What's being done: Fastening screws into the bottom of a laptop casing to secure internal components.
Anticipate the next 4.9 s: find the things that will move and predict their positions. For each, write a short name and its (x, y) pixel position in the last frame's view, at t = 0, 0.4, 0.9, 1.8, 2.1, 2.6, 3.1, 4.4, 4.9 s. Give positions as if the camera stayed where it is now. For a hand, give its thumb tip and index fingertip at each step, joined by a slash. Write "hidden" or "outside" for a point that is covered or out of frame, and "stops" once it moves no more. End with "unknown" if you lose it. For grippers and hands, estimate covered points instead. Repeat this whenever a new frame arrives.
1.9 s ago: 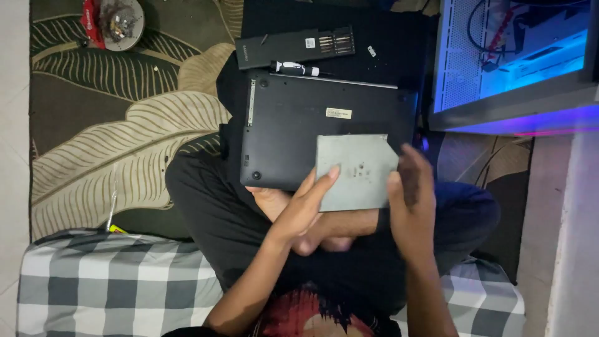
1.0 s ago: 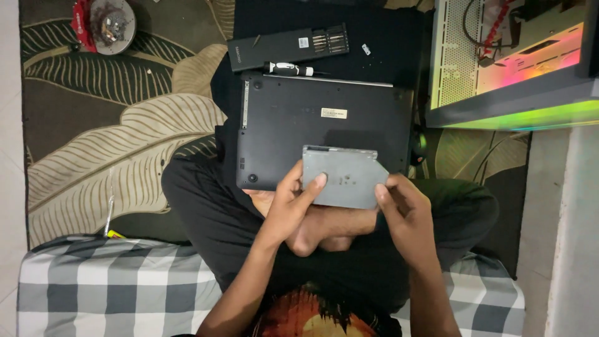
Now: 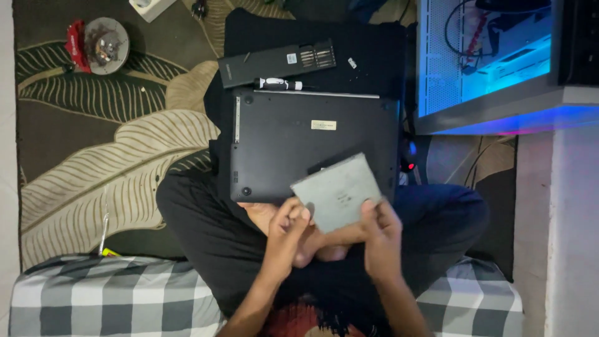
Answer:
silver laptop optical drive: (337, 193) (299, 211) (334, 228) (315, 252) (319, 230) (328, 224) (338, 193) (310, 195) (316, 206)
left hand: (307, 215)/(311, 198) (286, 213)/(288, 198) (318, 226)/(319, 206) (289, 255)/(334, 203) (289, 220)/(306, 194) (300, 205)/(308, 189) (303, 207)/(308, 183) (265, 214)/(291, 158) (287, 213)/(284, 191)
right hand: (364, 209)/(354, 203) (439, 197)/(429, 173) (375, 205)/(370, 184) (340, 238)/(323, 228) (339, 237)/(331, 211) (348, 225)/(342, 222) (369, 197)/(353, 188) (348, 214)/(333, 196) (362, 216)/(356, 206)

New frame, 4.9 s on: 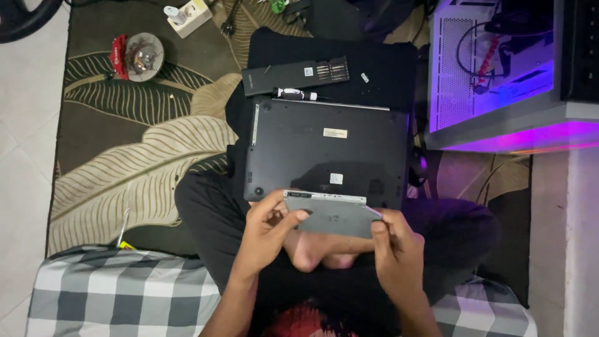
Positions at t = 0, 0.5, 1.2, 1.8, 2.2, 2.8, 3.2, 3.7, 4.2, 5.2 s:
silver laptop optical drive: (331, 213) (327, 212) (333, 214) (343, 216) (347, 226) (333, 210) (352, 244) (370, 255) (355, 245) (339, 216)
left hand: (304, 218)/(302, 197) (300, 217)/(294, 195) (316, 223)/(312, 200) (321, 220)/(325, 206) (325, 229)/(332, 226) (309, 201)/(313, 185) (326, 228)/(335, 208) (357, 238)/(363, 221) (352, 239)/(341, 187) (332, 213)/(317, 162)
right hand: (376, 226)/(371, 217) (371, 233)/(366, 233) (378, 232)/(369, 225) (379, 229)/(376, 212) (380, 231)/(379, 229) (356, 233)/(356, 223) (454, 210)/(457, 178) (421, 214)/(404, 192) (402, 226)/(382, 202) (383, 210)/(363, 195)

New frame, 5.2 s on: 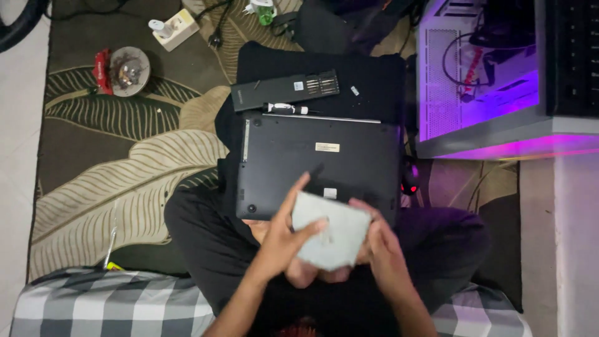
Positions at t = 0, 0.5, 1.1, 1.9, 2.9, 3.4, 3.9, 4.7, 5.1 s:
silver laptop optical drive: (330, 230) (299, 170) (298, 170) (302, 166) (307, 165) stops
black and white screwdriver: (286, 109) (286, 109) (275, 102) (399, 92) (360, 134) (349, 145) (351, 145) (350, 151) (373, 142)
left hand: (323, 228)/(307, 177) (299, 158)/(277, 126) (294, 154)/(279, 137) (296, 152)/(277, 126) (314, 162)/(309, 142) (313, 164)/(312, 159) (311, 163)/(310, 159) (311, 162)/(309, 161) (309, 160)/(293, 141)
right hand: (374, 222)/(354, 207) (300, 107)/(296, 89) (288, 104)/(285, 93) (393, 98)/(439, 79) (360, 137)/(392, 114) (349, 147)/(377, 124) (349, 147)/(380, 125) (336, 153)/(379, 133) (363, 148)/(412, 130)

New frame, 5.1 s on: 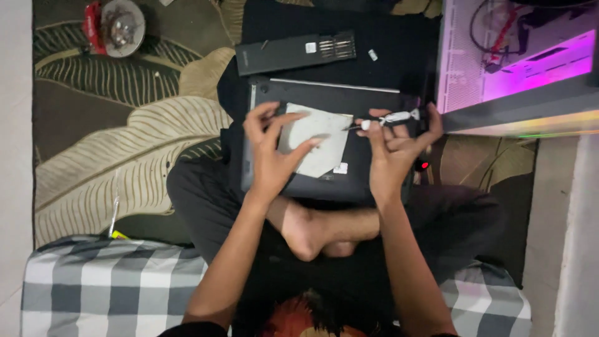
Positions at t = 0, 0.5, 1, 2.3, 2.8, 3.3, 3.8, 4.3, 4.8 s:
black and white screwdriver: (389, 120) (411, 134) (392, 144) (389, 150) (387, 156) (386, 152) (382, 142) (374, 149) (363, 147)
left hand: (318, 138)/(301, 116) (326, 134)/(318, 97) (347, 145)/(319, 101) (347, 142)/(321, 103) stops
right hand: (377, 125)/(436, 108) (396, 138)/(453, 127) (386, 147)/(433, 135) (374, 155)/(417, 143) (373, 162)/(415, 156) (365, 159)/(422, 149) (369, 151)/(410, 128) (360, 155)/(395, 132) (362, 154)/(377, 131)

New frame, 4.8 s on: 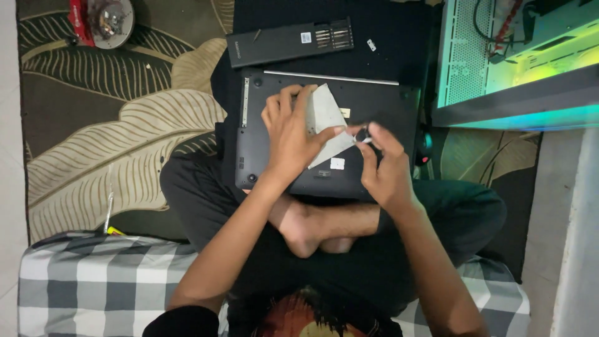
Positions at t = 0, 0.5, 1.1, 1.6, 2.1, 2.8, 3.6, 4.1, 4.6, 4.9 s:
silver laptop optical drive: (320, 125) (320, 126) (320, 126) (321, 127) (322, 126) (316, 155) (315, 138) (319, 142) stops
black and white screwdriver: (362, 136) (372, 133) (374, 138) (372, 131) (442, 136) (430, 56) (426, 55) (444, 204) (460, 234) (456, 236)
left hand: (343, 129)/(315, 88) (343, 129)/(316, 88) (345, 130)/(317, 87) (343, 131)/(316, 89) (345, 128)/(317, 89) (314, 171)/(299, 128) (322, 170)/(300, 115) (349, 216)/(363, 211) (369, 242)/(367, 231) (366, 243)/(363, 231)
right hand: (361, 143)/(377, 120) (361, 141)/(398, 123) (360, 144)/(393, 121) (363, 144)/(392, 114) (408, 132)/(501, 130) (412, 65)/(472, 48) (406, 61)/(467, 44) (427, 211)/(503, 195) (438, 236)/(529, 231) (438, 238)/(525, 233)

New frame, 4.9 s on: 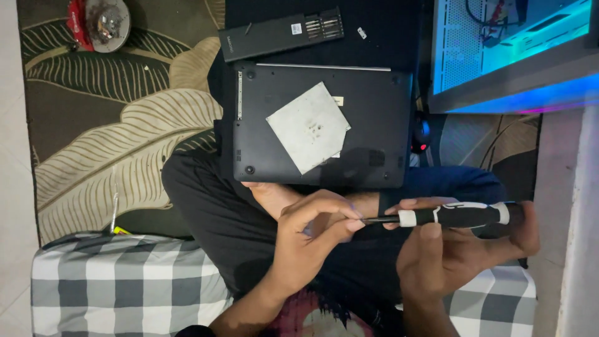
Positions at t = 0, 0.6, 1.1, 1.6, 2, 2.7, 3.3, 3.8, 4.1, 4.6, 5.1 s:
black and white screwdriver: (451, 215) (451, 223) (441, 254) (427, 248) (422, 259) (396, 128) (369, 126) (369, 129) (362, 126) (359, 116) (367, 119)
left hand: (359, 227)/(355, 215) (356, 226)/(354, 214) (331, 201)/(345, 206) (336, 199)/(354, 202) (342, 204)/(358, 200) (331, 139)/(319, 111) stops
right hand: (433, 218)/(521, 208) (439, 236)/(526, 217) (407, 249)/(494, 250) (394, 241)/(478, 265) (388, 249)/(439, 233) (380, 137)/(434, 124) (355, 133)/(382, 117) (360, 132)/(391, 117) (355, 132)/(375, 118) (354, 127)/(377, 92) (351, 130)/(390, 105)

